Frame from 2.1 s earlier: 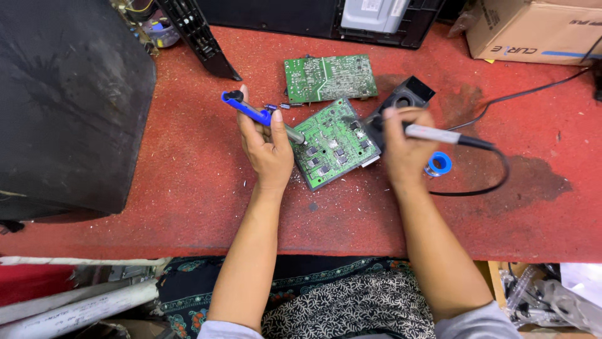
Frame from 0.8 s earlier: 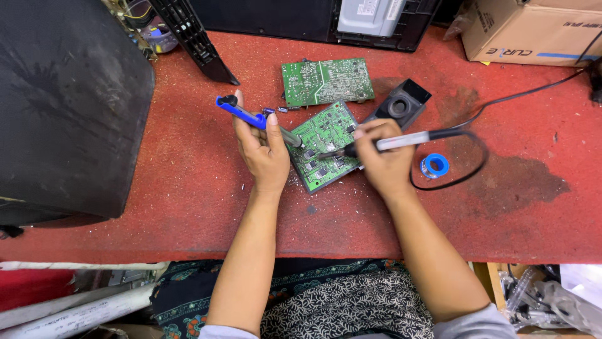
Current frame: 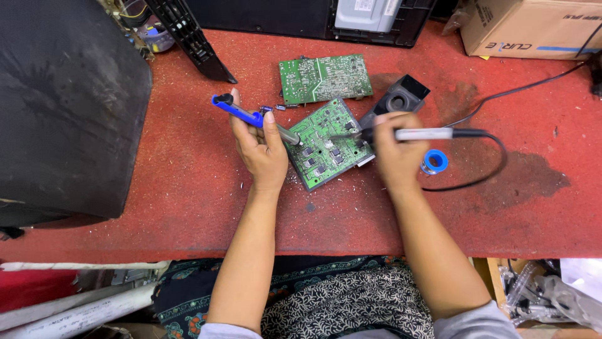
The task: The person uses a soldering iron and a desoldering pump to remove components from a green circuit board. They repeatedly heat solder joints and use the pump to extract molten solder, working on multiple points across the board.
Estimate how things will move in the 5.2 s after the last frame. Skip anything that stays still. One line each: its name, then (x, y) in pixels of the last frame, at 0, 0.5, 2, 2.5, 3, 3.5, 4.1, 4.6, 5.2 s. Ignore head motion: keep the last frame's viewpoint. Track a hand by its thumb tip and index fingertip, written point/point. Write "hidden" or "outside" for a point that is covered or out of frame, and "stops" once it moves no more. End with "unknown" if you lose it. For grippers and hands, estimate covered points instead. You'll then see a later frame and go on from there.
soldering iron with white handle: (399, 135) (396, 134) (426, 124) (399, 132) (414, 129) (388, 137) (386, 130) (392, 125) (412, 119)
right hand: (383, 118)/(383, 128) (377, 118)/(380, 129) (405, 118)/(403, 125) (382, 120)/(385, 132) (395, 116)/(395, 127) (369, 122)/(373, 132) (360, 117)/(367, 127) (372, 108)/(377, 121) (396, 102)/(399, 112)

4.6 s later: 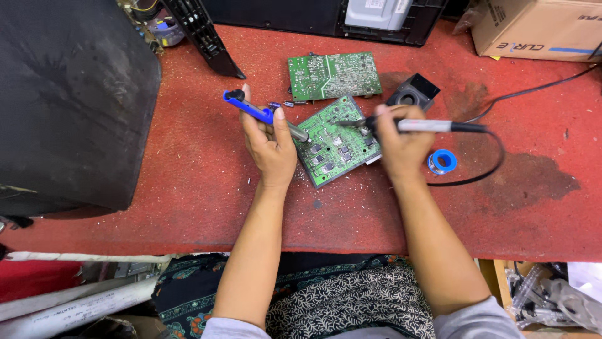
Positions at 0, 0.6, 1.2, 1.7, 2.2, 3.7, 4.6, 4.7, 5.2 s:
soldering iron with white handle: (401, 124) (421, 119) (409, 125) (429, 121) (452, 117) (415, 130) (385, 144) (363, 155) (357, 152)
blue desoldering pump: (265, 116) (266, 116) (265, 116) (264, 115) (264, 115) (265, 115) (249, 112) stops
left hand: (277, 112)/(243, 91) (279, 109)/(244, 92) (278, 108)/(242, 91) (277, 109)/(242, 92) (275, 110)/(240, 91) (278, 108)/(242, 92) (259, 104)/(224, 91) stops
right hand: (381, 107)/(386, 119) (405, 101)/(408, 112) (388, 107)/(390, 120) (411, 105)/(407, 117) (436, 100)/(432, 112) (395, 115)/(395, 127) (361, 127)/(367, 139) (335, 142)/(347, 149) (329, 143)/(342, 147)

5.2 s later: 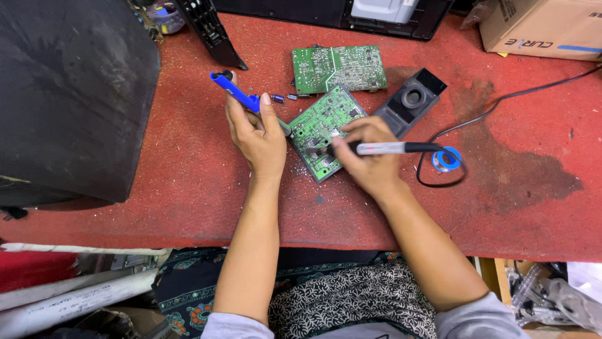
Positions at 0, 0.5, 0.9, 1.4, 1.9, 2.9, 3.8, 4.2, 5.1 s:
soldering iron with white handle: (361, 149) (357, 142) (356, 140) (383, 129) (364, 132) (388, 137) (438, 124) (436, 125) (400, 136)
right hand: (334, 139)/(346, 143) (330, 133)/(343, 136) (328, 132)/(343, 134) (357, 113)/(369, 122) (336, 117)/(353, 120) (365, 119)/(371, 133) (415, 108)/(412, 120) (412, 112)/(410, 123) (376, 124)/(379, 135)

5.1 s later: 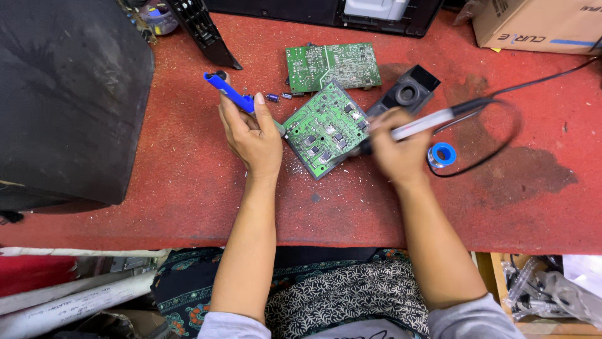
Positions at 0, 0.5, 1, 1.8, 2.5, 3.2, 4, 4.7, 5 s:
soldering iron with white handle: (395, 134) (385, 139) (368, 142) (379, 137) (455, 117) (456, 116) (467, 118) (436, 103) (441, 100)
right hand: (371, 122)/(373, 133) (361, 129)/(368, 142) (342, 131)/(352, 143) (357, 122)/(363, 136) (440, 97)/(434, 109) (443, 97)/(435, 109) (455, 106)/(450, 116) (420, 87)/(420, 98) (428, 84)/(426, 94)

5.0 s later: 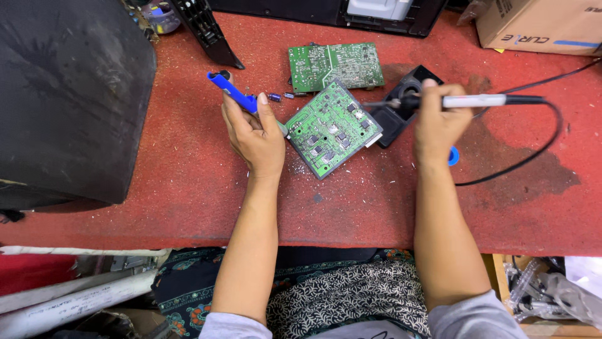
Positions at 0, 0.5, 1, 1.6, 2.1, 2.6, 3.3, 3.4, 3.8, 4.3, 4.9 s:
soldering iron with white handle: (445, 102) (431, 110) (396, 120) (409, 115) (383, 121) (386, 114) (399, 118) (402, 118) (409, 122) (422, 120) (418, 128)
blue desoldering pump: (248, 104) (252, 105) (252, 105) (251, 105) (252, 104) (251, 105) (250, 109) (257, 112) (273, 108) stops
left hand: (260, 96)/(226, 81) (263, 93)/(227, 80) (263, 96)/(228, 82) (262, 98)/(231, 85) (263, 98)/(230, 85) (262, 99)/(231, 85) (261, 101)/(221, 83) (270, 107)/(234, 88) (287, 103)/(254, 81) stops
right hand: (431, 85)/(429, 96) (414, 92)/(415, 103) (370, 102)/(382, 113) (387, 94)/(395, 107) (355, 105)/(368, 112) (357, 98)/(371, 105) (373, 98)/(383, 110) (377, 97)/(386, 110) (392, 102)/(395, 119) (411, 103)/(406, 115) (394, 112)/(393, 126)

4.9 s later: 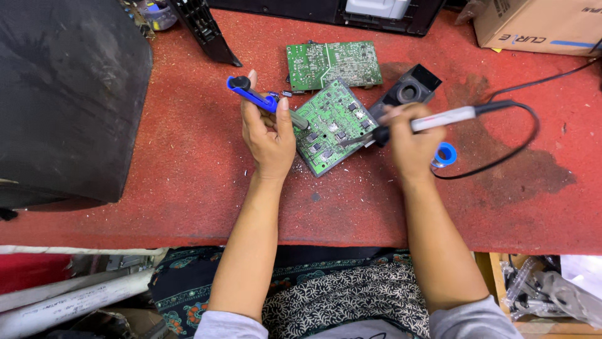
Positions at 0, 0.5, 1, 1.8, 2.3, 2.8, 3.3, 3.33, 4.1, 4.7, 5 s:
soldering iron with white handle: (415, 125) (420, 123) (390, 128) (393, 123) (363, 131) (344, 135) (390, 115) (400, 113) (415, 111) (429, 117) (399, 129)
blue desoldering pump: (268, 104) (267, 102) (265, 102) (257, 103) (254, 102) (253, 103) (248, 104) (244, 104) (244, 102) (253, 103) (251, 108)
square green circuit board with grey frame: (329, 127) (329, 127) (329, 127) (329, 127) (329, 127) (329, 126) (329, 128) (330, 128) (333, 128) (341, 139) (338, 139)
left hand: (282, 100)/(251, 78) (281, 97)/(248, 73) (280, 96)/(248, 74) (269, 98)/(242, 85) (264, 96)/(236, 82) (263, 97)/(233, 82) (261, 97)/(226, 81) (258, 96)/(219, 82) (257, 94)/(218, 79) (266, 96)/(230, 77) (263, 102)/(234, 84)
right hand: (391, 109)/(390, 123) (399, 110)/(398, 121) (370, 114)/(373, 127) (371, 104)/(376, 116) (334, 117)/(348, 123) (311, 126)/(326, 126) (361, 98)/(374, 105) (371, 94)/(382, 102) (400, 87)/(394, 101) (415, 94)/(407, 107) (371, 110)/(378, 116)

